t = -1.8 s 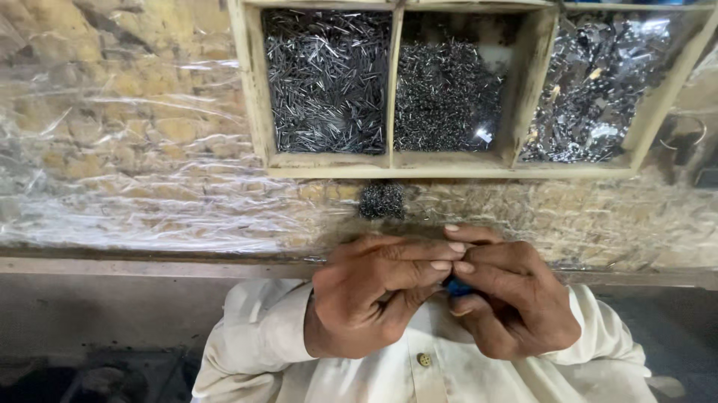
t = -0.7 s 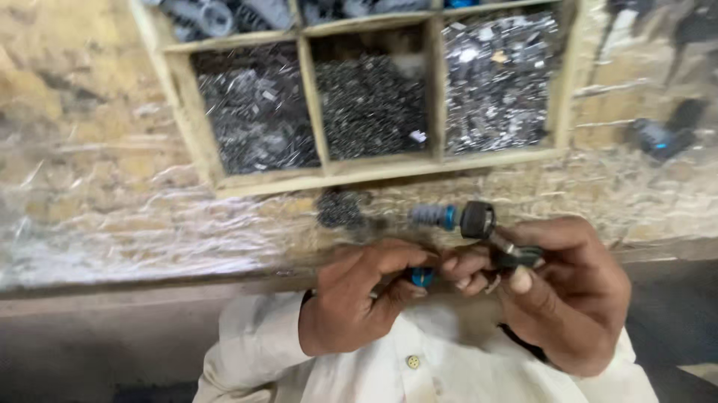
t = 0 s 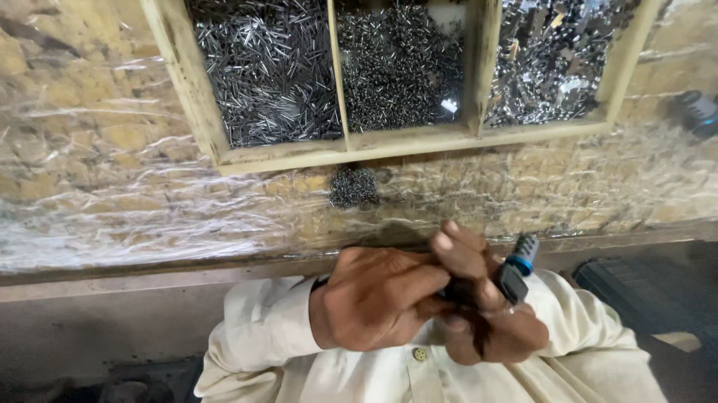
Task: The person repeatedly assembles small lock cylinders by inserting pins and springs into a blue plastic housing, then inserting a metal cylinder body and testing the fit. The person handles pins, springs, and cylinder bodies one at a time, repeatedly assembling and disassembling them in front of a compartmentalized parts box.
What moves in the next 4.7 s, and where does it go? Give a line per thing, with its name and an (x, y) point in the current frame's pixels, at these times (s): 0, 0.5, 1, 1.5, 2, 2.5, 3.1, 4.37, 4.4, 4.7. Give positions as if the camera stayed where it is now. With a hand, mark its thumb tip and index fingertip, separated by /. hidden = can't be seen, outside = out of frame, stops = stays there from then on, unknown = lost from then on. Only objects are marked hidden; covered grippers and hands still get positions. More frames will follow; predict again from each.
small metal lock plate: hidden hidden hidden hidden (395, 333) (450, 360) (407, 289) hidden hidden hidden
left hand: (436, 299)/(437, 268) (428, 306)/(405, 224) (433, 304)/(413, 250) (444, 350)/(436, 310) (411, 334)/(398, 314) (425, 355)/(427, 343) (390, 288)/(390, 281) (398, 289)/(392, 284) (402, 285)/(397, 277) (417, 272)/(412, 260)
right hand: (463, 291)/(492, 255) (596, 90)/(577, 5) (589, 126)/(603, 109) (471, 292)/(496, 304) (451, 233)/(429, 203) (494, 219)/(499, 200) (456, 213)/(445, 201) (368, 203)/(354, 182) (351, 179)/(336, 159) (399, 127)/(364, 99)

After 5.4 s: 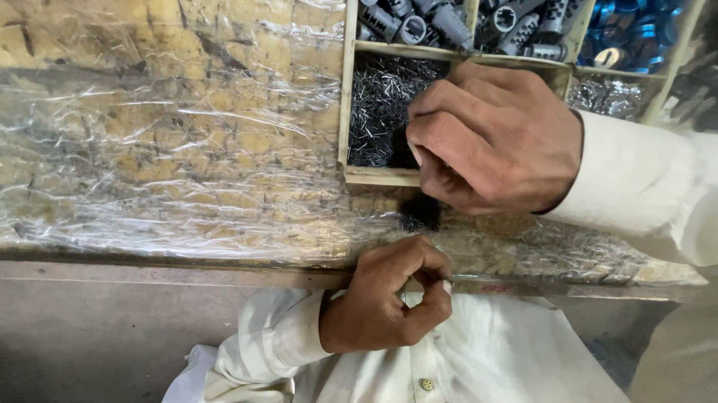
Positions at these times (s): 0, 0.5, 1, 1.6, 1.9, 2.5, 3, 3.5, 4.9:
small metal lock plate: hidden (443, 282) (440, 309) (464, 296) (461, 300) (459, 302) (462, 298) (456, 302) (429, 310)
left hand: (438, 288)/(441, 278) (429, 284)/(432, 275) (429, 306)/(428, 300) (458, 298)/(452, 295) (455, 302)/(451, 296) (456, 304)/(454, 296) (451, 297)/(453, 288) (450, 299)/(452, 293) (422, 303)/(429, 300)
right hand: (435, 149)/(437, 141) (430, 175)/(426, 172) (513, 259)/(515, 256) (477, 299)/(496, 294) (475, 310)/(488, 301) (460, 309)/(474, 300) (463, 291)/(486, 291) (468, 311)/(479, 293) (473, 289)/(472, 257)

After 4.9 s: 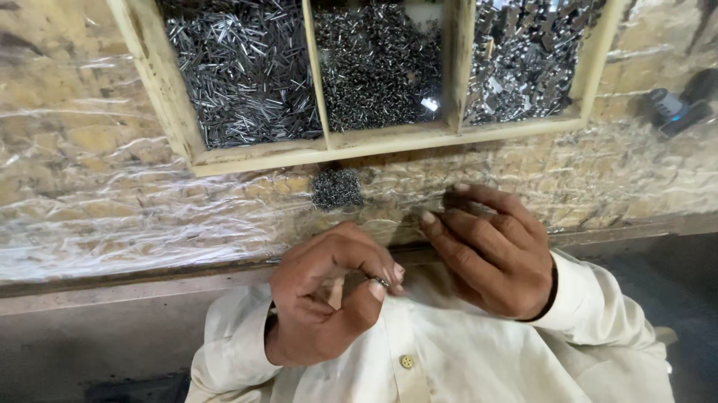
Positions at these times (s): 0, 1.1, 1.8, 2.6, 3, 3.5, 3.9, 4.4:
grey slotted cylinder body: hidden hidden hidden (446, 301) (445, 273) (435, 296) (433, 274) hidden
small metal lock plate: (383, 282) (423, 277) (417, 282) (410, 287) (407, 290) (422, 296) hidden hidden
left hand: (375, 276)/(382, 272) (409, 279)/(408, 271) (406, 277)/(409, 272) (385, 295)/(389, 294) (393, 293)/(401, 292) (409, 312)/(396, 307) (425, 274)/(418, 264) (421, 310)/(417, 299)
right hand: (444, 246)/(433, 214) (446, 270)/(453, 272) (451, 254)/(456, 240) (446, 300)/(424, 276) (456, 272)/(446, 241) (454, 282)/(442, 257) (467, 259)/(467, 256) (527, 139)/(538, 101)

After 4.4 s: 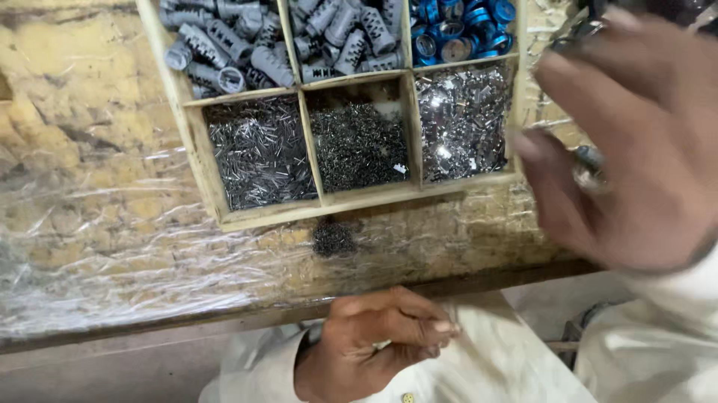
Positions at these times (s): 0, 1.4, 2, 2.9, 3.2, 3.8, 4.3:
blue metal cap: hidden (416, 304) (417, 361) (393, 302) (425, 270) (500, 196) (578, 119)
pair of black-headed keys: hidden hidden hidden (436, 304) (459, 267) (510, 189) (556, 117)
left hand: (422, 355)/(416, 343) (384, 312)/(371, 289) (417, 365)/(418, 344) (388, 308)/(382, 281) (407, 319)/(407, 290) (414, 334)/(392, 287) (403, 358)/(407, 338)
right hand: (482, 193)/(479, 165) (403, 310)/(406, 270) (457, 316)/(452, 297) (461, 311)/(463, 292) (444, 322)/(444, 314) (520, 193)/(506, 171) (449, 332)/(425, 312)

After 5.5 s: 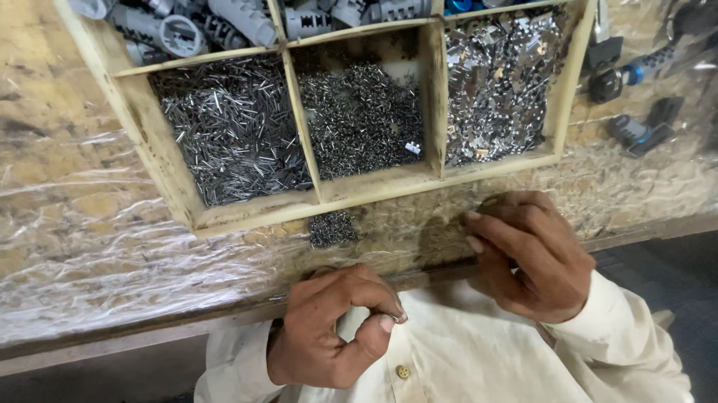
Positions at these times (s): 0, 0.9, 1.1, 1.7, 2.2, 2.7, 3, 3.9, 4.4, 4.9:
small metal lock plate: (395, 319) (388, 321) (374, 340) (397, 322) (396, 323) (412, 319) (421, 298) (410, 304) (401, 304) (411, 303)
left hand: (378, 311)/(385, 309) (375, 318)/(385, 314) (376, 336)/(381, 335) (383, 316)/(394, 314) (386, 319)/(394, 314) (399, 312)/(403, 305) (413, 301)/(404, 292) (403, 297)/(397, 294) (404, 304)/(405, 298) (397, 301)/(396, 298)
right hand: (475, 225)/(475, 206) (498, 212)/(508, 189) (485, 228)/(494, 214) (464, 237)/(460, 219) (458, 240)/(463, 226) (461, 306)/(451, 296) (450, 293)/(445, 290) (471, 241)/(466, 221) (446, 265)/(454, 262) (441, 299)/(451, 299)

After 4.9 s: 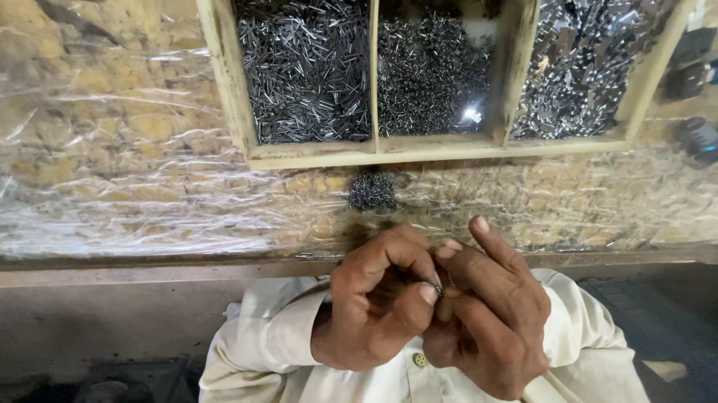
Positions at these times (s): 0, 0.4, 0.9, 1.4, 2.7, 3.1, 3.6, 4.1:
grey slotted cylinder body: hidden hidden hidden hidden (465, 267) (459, 303) (459, 293) hidden
small metal lock plate: (436, 289) (440, 287) (439, 284) hidden hidden (442, 304) hidden hidden
left hand: (423, 284)/(421, 282) (433, 286)/(430, 280) (430, 282)/(428, 278) (428, 276)/(430, 267) (426, 296)/(424, 290) (426, 323)/(412, 313) (428, 301)/(417, 290) (442, 312)/(445, 292)
right hand: (467, 290)/(477, 292) (463, 279)/(467, 276) (452, 271)/(457, 255) outside (479, 260)/(479, 230) (492, 300)/(463, 271) (499, 276)/(503, 274) (554, 219)/(545, 173)

